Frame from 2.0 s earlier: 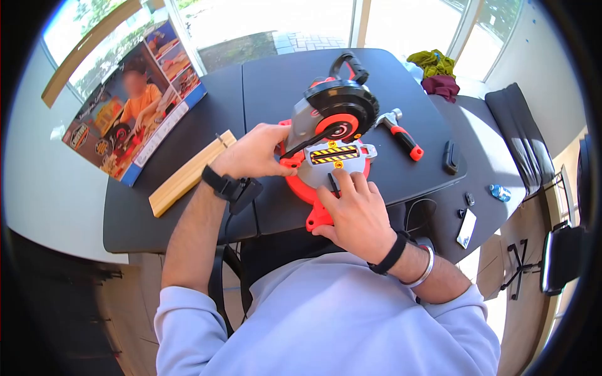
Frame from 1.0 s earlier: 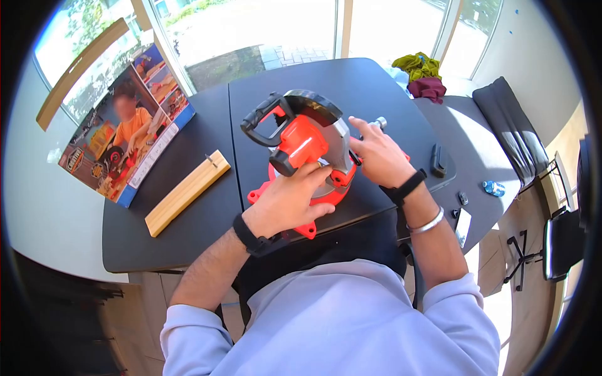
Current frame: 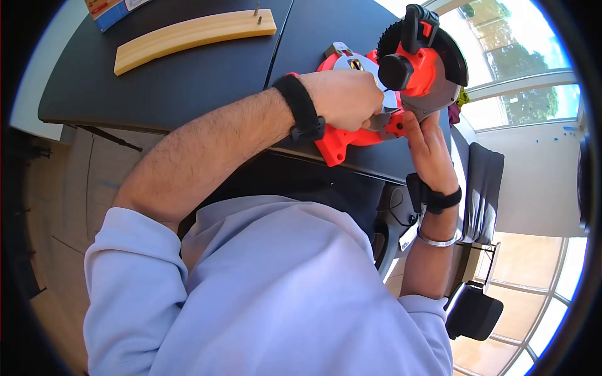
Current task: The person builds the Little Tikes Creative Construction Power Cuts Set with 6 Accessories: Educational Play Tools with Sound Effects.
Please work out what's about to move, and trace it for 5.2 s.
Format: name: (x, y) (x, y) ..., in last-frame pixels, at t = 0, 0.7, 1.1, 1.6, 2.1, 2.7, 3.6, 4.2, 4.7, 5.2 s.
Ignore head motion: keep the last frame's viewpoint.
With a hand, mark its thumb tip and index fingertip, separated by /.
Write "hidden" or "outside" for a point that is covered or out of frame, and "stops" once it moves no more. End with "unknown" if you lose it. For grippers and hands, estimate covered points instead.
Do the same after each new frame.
red and gray toy miter saw: (390, 86) (390, 89) (390, 88) (388, 88) (390, 88) (390, 88) (390, 86) (374, 123) (368, 116) (369, 116)
left hand: (359, 120)/(368, 111) (358, 120)/(356, 112) (360, 120)/(360, 108) (359, 118)/(360, 108) (353, 116)/(363, 105) (358, 119)/(368, 103) (361, 130)/(365, 108) (480, 106)/(489, 92) (430, 95)/(432, 90) (442, 101)/(443, 91)
right hand: (407, 108)/(415, 100) (402, 116)/(410, 106) (400, 119)/(416, 100) (397, 120)/(417, 105) (399, 123)/(427, 100) (430, 65)/(428, 58) (429, 66)/(413, 80) (418, 95)/(423, 85) (404, 121)/(421, 125) (405, 120)/(413, 118)

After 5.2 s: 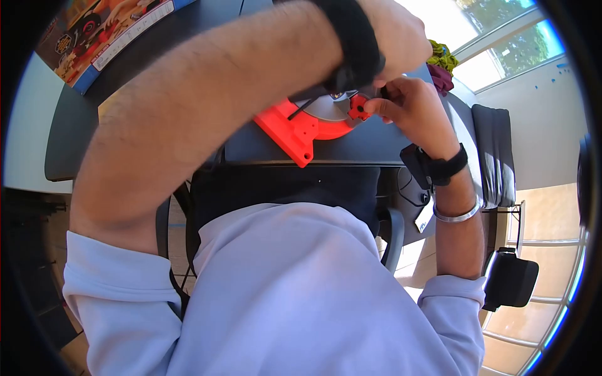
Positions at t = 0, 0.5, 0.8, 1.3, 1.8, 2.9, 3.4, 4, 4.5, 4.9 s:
red and gray toy miter saw: (325, 108) (324, 112) (318, 112) (317, 113) (319, 114) (355, 71) (356, 59) (372, 51) (376, 57) (369, 65)
left hand: (392, 68)/(393, 58) (368, 77)/(364, 72) (358, 88)/(361, 76) (361, 101)/(364, 89) (357, 97)/(363, 83) (307, 170)/(326, 145) (275, 122)/(291, 108) (314, 129)/(339, 89) (284, 79)/(308, 47) (300, 65)/(307, 50)
right hand: (365, 100)/(377, 96) (365, 103)/(376, 99) (366, 101)/(373, 96) (360, 108)/(367, 92) (362, 110)/(360, 96) (367, 112)/(370, 79) (362, 123)/(370, 104) (366, 88)/(380, 80) (313, 141)/(340, 113) (263, 167)/(283, 117)

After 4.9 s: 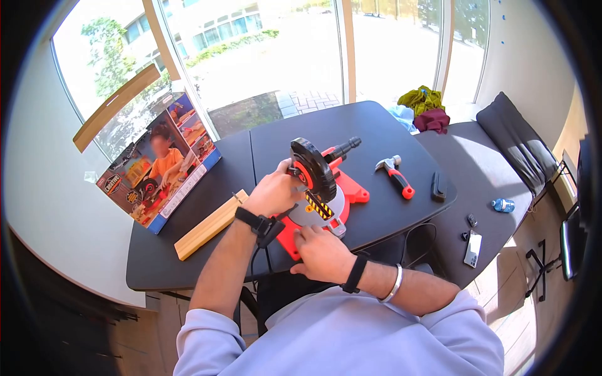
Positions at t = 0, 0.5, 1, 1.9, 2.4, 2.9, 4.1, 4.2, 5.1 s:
red and gray toy miter saw: (318, 190) (315, 185) (315, 185) (315, 185) (315, 185) (315, 185) (318, 192) (316, 194) (302, 193)
toy wooden plank with nails: (212, 225) (212, 225) (227, 207) (359, 198) (353, 200) (339, 194) (335, 191) (337, 192) (321, 207)
left hand: (299, 196)/(301, 182) (242, 206)/(234, 175) (239, 217)/(229, 190) (305, 221)/(299, 193) (287, 210)/(288, 204) (297, 194)/(299, 191) (307, 214)/(297, 193) (308, 214)/(298, 198) (297, 217)/(291, 204)
right hand: (296, 268)/(299, 234) (312, 253)/(307, 223) (324, 247)/(318, 221) (427, 165)/(422, 164) (399, 170)/(401, 169) (370, 189)/(380, 175) (334, 202)/(339, 184) (341, 203)/(345, 193) (331, 184)/(344, 178)

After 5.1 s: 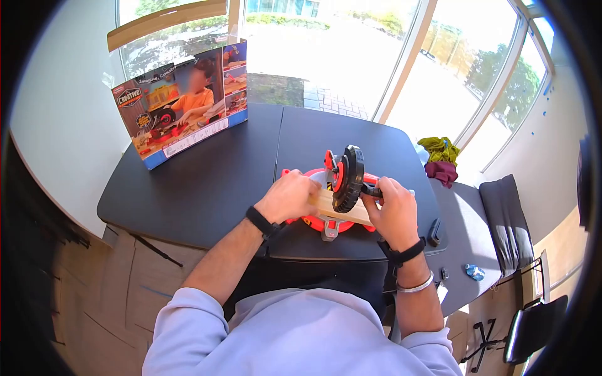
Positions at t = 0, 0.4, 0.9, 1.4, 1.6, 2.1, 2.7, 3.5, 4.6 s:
toy wooden plank with nails: (348, 211) (330, 206) (354, 205) (360, 202) (361, 202) (356, 202) (350, 211) (346, 226) (355, 205)
left hand: (313, 210)/(311, 195) (310, 210)/(302, 197) (319, 212)/(317, 189) (315, 208)/(317, 185) (315, 208)/(318, 184) (318, 215)/(322, 188) (322, 216)/(327, 190) (311, 221)/(328, 198) (317, 209)/(320, 186)
right hand: (364, 193)/(378, 192) (359, 205)/(373, 206) (352, 214)/(370, 212) (353, 214)/(368, 214) (353, 215)/(368, 214) (362, 208)/(369, 209) stops

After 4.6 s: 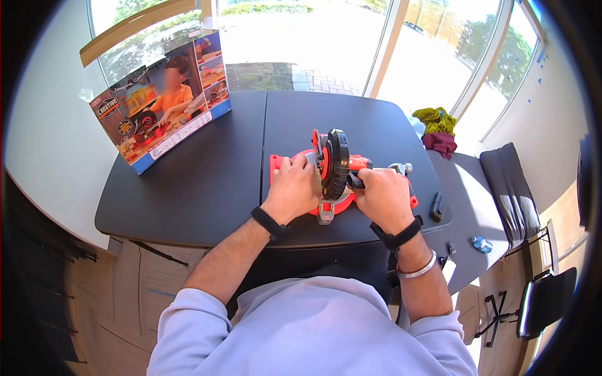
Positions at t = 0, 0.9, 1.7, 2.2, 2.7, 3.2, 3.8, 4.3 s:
toy wooden plank with nails: (348, 185) (341, 207) (346, 186) (342, 205) (341, 191) (342, 186) (345, 184) (340, 184)
red and black toy hammer: (407, 184) (407, 184) (407, 184) (407, 184) (407, 184) (407, 184) (401, 184) (422, 172)
left hand: (309, 192)/(309, 168) (307, 207)/(318, 180) (310, 195)/(310, 168) (307, 204)/(316, 178) (307, 196)/(305, 171) (303, 198)/(303, 169) (307, 195)/(309, 166) (303, 192)/(303, 170)
right hand: (357, 183)/(364, 184) (361, 184)/(364, 184) (358, 185)/(363, 185) (363, 185)/(366, 185) (351, 184)/(364, 182) (398, 169)/(410, 151) (398, 195)/(409, 182) (423, 163)/(437, 151)

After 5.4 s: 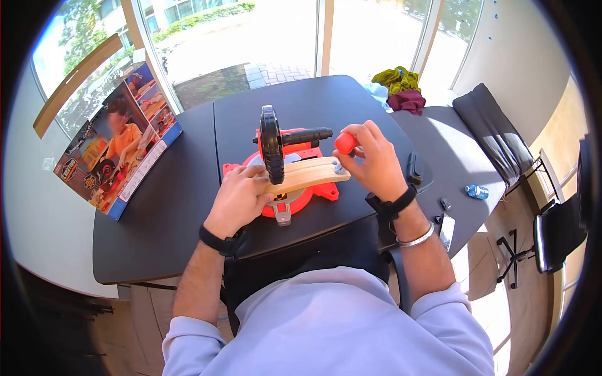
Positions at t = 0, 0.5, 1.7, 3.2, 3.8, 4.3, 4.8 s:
red and black toy hammer: (343, 153) (352, 148) (366, 149) (340, 149) (346, 145) (355, 147) (347, 143)
right hand: (338, 149)/(346, 131) (343, 137)/(354, 121) (357, 133)/(371, 124) (329, 147)/(336, 127) (334, 138)/(346, 120) (351, 125)/(358, 122) (345, 148)/(345, 129)

